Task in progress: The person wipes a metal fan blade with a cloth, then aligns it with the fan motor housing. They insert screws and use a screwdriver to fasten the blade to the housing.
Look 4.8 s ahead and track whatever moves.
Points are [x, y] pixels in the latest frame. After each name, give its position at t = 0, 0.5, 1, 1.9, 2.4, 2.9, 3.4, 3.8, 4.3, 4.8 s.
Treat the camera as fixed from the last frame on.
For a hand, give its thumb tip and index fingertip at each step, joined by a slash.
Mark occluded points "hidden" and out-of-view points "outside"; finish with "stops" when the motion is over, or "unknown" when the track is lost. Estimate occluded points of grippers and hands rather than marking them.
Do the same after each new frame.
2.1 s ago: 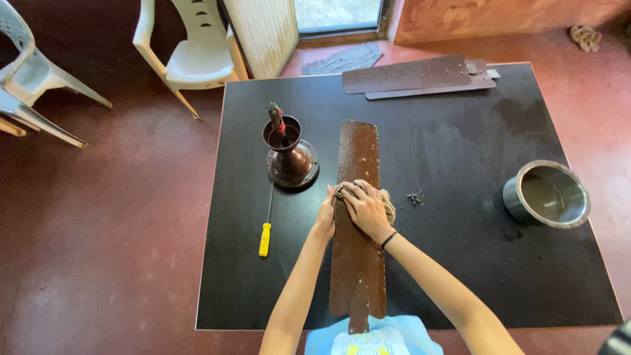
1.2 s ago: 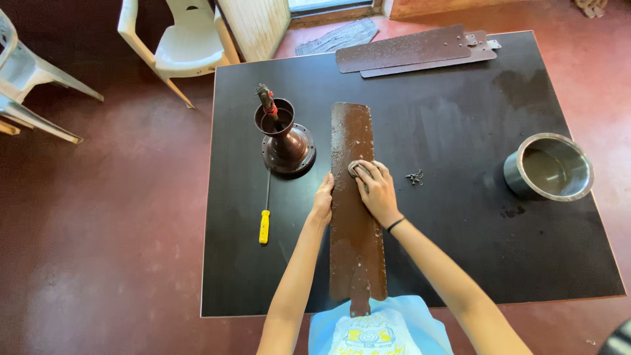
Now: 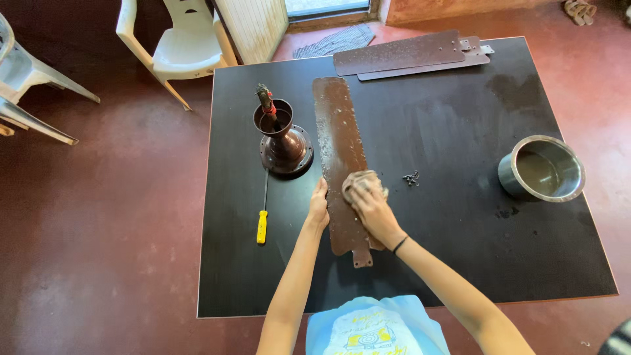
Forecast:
brown metal fan blade: [342, 168] [351, 166] [337, 156] [334, 153] [338, 153] [335, 148] [329, 146] [330, 143] [335, 138] [326, 138]
beige wiping cloth: [361, 185] [366, 190] [364, 205] [362, 213] [367, 200] [362, 196] [368, 207] [365, 204] [358, 196] [368, 222]
left hand: [323, 179]/[333, 173] [329, 181]/[338, 174] [322, 171]/[328, 165] [321, 167]/[330, 163] [323, 165]/[332, 163] [321, 164]/[329, 159] [316, 163]/[324, 157] [315, 160]/[322, 154] [319, 158]/[326, 152] [312, 153]/[320, 149]
right hand: [356, 208]/[351, 191] [350, 194]/[345, 181] [352, 236]/[342, 228] [354, 253]/[339, 246] [372, 214]/[366, 204] [363, 203]/[359, 189] [373, 220]/[368, 209] [372, 219]/[366, 206] [363, 204]/[351, 191] [369, 239]/[362, 228]

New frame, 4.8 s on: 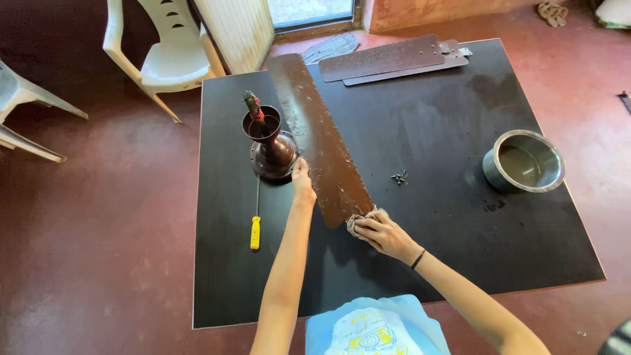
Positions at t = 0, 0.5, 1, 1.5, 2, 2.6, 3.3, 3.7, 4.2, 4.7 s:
brown metal fan blade: [317, 142] [316, 145] [322, 126] [323, 127] [325, 131] [327, 129] [349, 141] [328, 135] [332, 124] [339, 147]
beige wiping cloth: [361, 222] [359, 207] [364, 211] [365, 216] [361, 189] [373, 201] [349, 183] [375, 189] [355, 187] [384, 203]
left hand: [303, 158]/[310, 153] [314, 170]/[321, 164] [315, 160]/[321, 152] [318, 164]/[325, 156] [318, 166]/[328, 160] [320, 166]/[328, 159] [323, 176]/[341, 175] [328, 174]/[339, 170] [340, 172]/[339, 157] [324, 175]/[332, 169]
right hand: [362, 238]/[355, 228] [361, 225]/[359, 207] [368, 227]/[356, 218] [366, 231]/[359, 224] [364, 204]/[357, 191] [378, 209]/[374, 201] [354, 193]/[346, 183] [350, 192]/[351, 177] [353, 194]/[355, 177] [379, 190]/[382, 181]

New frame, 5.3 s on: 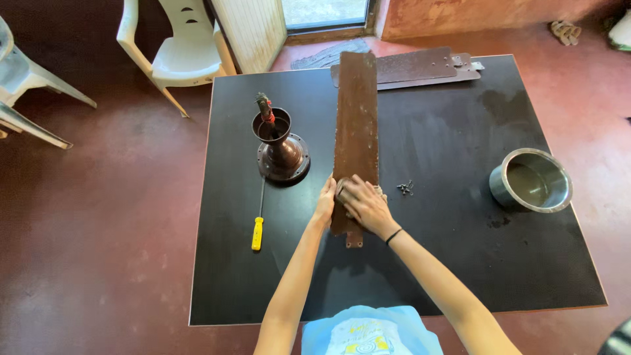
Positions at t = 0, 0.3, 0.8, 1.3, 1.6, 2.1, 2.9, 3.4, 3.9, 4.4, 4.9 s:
brown metal fan blade: [356, 146] [361, 152] [345, 148] [333, 150] [345, 162] [391, 191] [403, 178] [428, 180] [442, 194] [452, 202] [462, 202]
beige wiping cloth: [353, 191] [370, 162] [361, 206] [384, 217] stops
left hand: [332, 179]/[340, 172] [335, 182]/[342, 172] [325, 179]/[332, 170] [314, 184]/[319, 173] [329, 189]/[335, 183] [376, 188]/[382, 183] [388, 188]/[392, 182] [415, 190]/[421, 185] [443, 203]/[446, 196] [455, 212]/[452, 203] [445, 216]/[441, 211]
right hand: [347, 205]/[342, 193] [365, 175]/[365, 161] [364, 222]/[362, 208] [364, 200]/[360, 195] [379, 207]/[374, 199] [445, 205]/[436, 198] [510, 187]/[514, 184] [536, 169]/[531, 164] [526, 165]/[518, 159] [515, 145]/[514, 129] [485, 167]/[472, 169]

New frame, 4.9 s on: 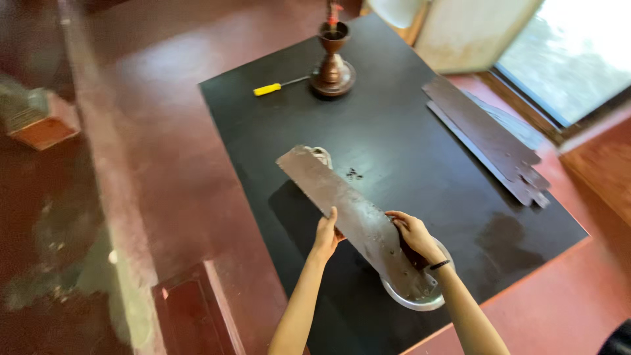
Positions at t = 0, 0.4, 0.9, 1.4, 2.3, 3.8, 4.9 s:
brown metal fan blade: [353, 219] [348, 197] [367, 183] [375, 178] [434, 148] [438, 164] [442, 149]
left hand: [333, 209]/[341, 213] [341, 213]/[330, 197] [364, 204]/[348, 191] [374, 197]/[361, 185] [438, 164]/[418, 160] [443, 178]/[427, 177] [404, 178]/[401, 174]
right hand: [393, 220]/[387, 212] [384, 210]/[380, 199] [405, 194]/[400, 183] [407, 188]/[405, 174] [461, 160]/[461, 143] [465, 171]/[463, 154] [422, 181]/[422, 164]

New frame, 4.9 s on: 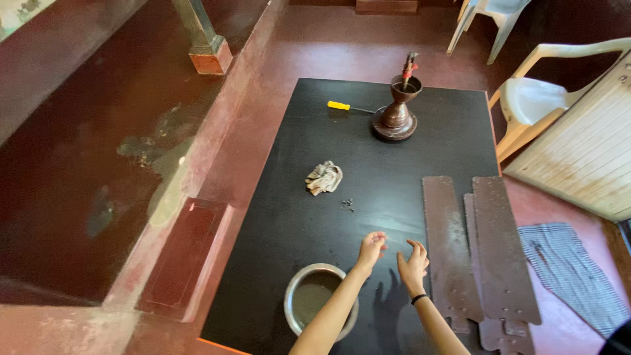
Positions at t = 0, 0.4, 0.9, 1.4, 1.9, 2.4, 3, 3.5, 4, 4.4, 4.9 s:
left hand: [383, 237]/[385, 233] [331, 234]/[334, 228] [317, 237]/[320, 232] [289, 228]/[293, 225] [268, 219]/[273, 216] [273, 216]/[279, 215] [300, 228]/[306, 229] [321, 227]/[327, 229] [330, 201]/[334, 204] [330, 176]/[333, 179] [337, 151]/[341, 154]
right hand: [397, 253]/[409, 239] [361, 248]/[370, 234] [345, 247]/[354, 231] [314, 227]/[326, 215] [295, 220]/[311, 211] [294, 226]/[311, 222] [300, 238]/[317, 242] [313, 232]/[328, 239] [320, 208]/[333, 216] [325, 188]/[337, 195] [335, 167]/[347, 173]

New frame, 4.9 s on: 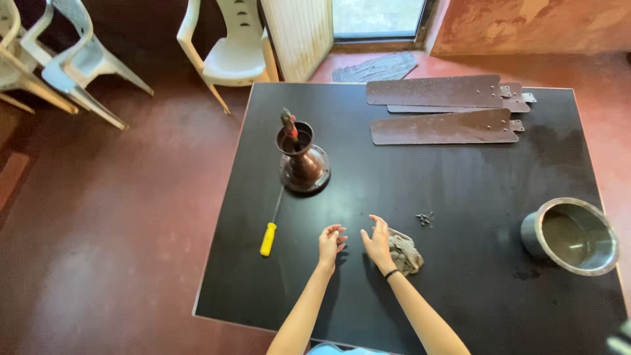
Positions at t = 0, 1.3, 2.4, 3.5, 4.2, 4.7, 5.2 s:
brown fan motor housing: [303, 163] [287, 163] [287, 163] [306, 198] [305, 199] [310, 199] [310, 199]
left hand: [336, 232]/[339, 227] [293, 169]/[283, 156] [287, 163]/[286, 159] [308, 197]/[305, 198] [311, 206]/[290, 187] [311, 215]/[296, 198] [288, 193]/[279, 178]
right hand: [363, 230]/[372, 215] [303, 171]/[305, 160] [300, 170]/[300, 163] [322, 206]/[321, 203] [362, 222]/[366, 210] [371, 229]/[373, 221] [339, 193]/[338, 189]

